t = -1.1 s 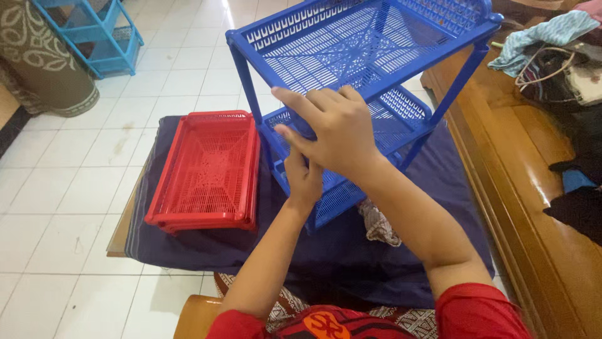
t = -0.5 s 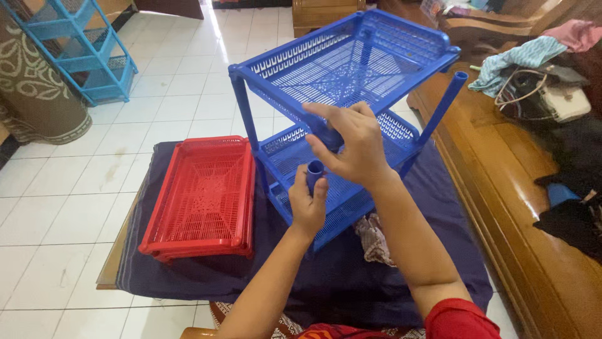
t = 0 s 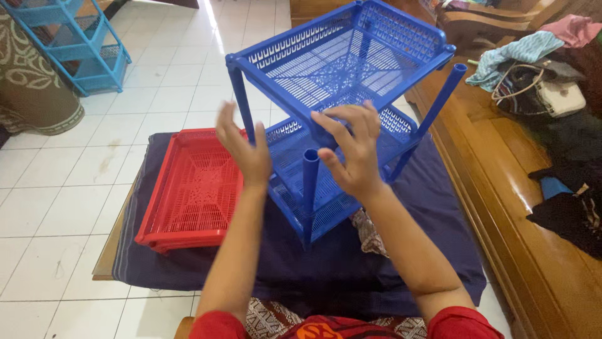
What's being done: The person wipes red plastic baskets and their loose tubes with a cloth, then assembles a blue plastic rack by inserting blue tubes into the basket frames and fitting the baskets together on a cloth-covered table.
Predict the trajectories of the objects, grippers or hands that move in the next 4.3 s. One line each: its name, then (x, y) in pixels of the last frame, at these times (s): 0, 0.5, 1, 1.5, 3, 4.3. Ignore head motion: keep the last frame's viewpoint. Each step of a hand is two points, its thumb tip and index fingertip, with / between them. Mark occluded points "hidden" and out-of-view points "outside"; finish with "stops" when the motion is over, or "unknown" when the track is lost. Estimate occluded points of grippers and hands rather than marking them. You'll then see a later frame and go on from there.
blue plastic basket: (340, 68) (345, 70) (313, 63) (311, 67) (391, 43) (444, 193)
blue plastic tiered rack: (334, 165) (337, 158) (327, 158) (318, 169) (321, 155) (326, 155)
blue plastic tube: (309, 186) (329, 181) (400, 150) (410, 141) (422, 134) (409, 145)
left hand: (259, 125)/(233, 106) (254, 111)/(246, 103) (292, 154)/(287, 145) (309, 160)/(300, 154) (304, 161)/(302, 168) (297, 161)/(295, 167)
right hand: (318, 149)/(321, 115) (319, 207)/(325, 188) (394, 165)/(402, 140) (291, 144)/(300, 108) (335, 52)/(342, 56) (405, 217)/(414, 216)

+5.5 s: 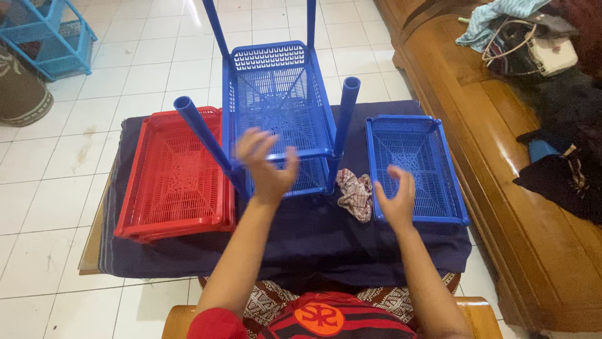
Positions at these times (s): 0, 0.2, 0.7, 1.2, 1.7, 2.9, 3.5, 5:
left hand: (291, 146)/(274, 133) (343, 162)/(325, 118) (348, 162)/(335, 138) (347, 165)/(334, 147) (345, 163)/(334, 145) (346, 163)/(333, 143) (346, 163)/(333, 142) (304, 173)/(300, 164)
right hand: (377, 183)/(390, 170) (361, 144)/(394, 111) (336, 107)/(341, 113) (329, 97)/(335, 118) (323, 111)/(339, 122) (325, 105)/(337, 124) (329, 100)/(337, 121) (378, 140)/(387, 125)

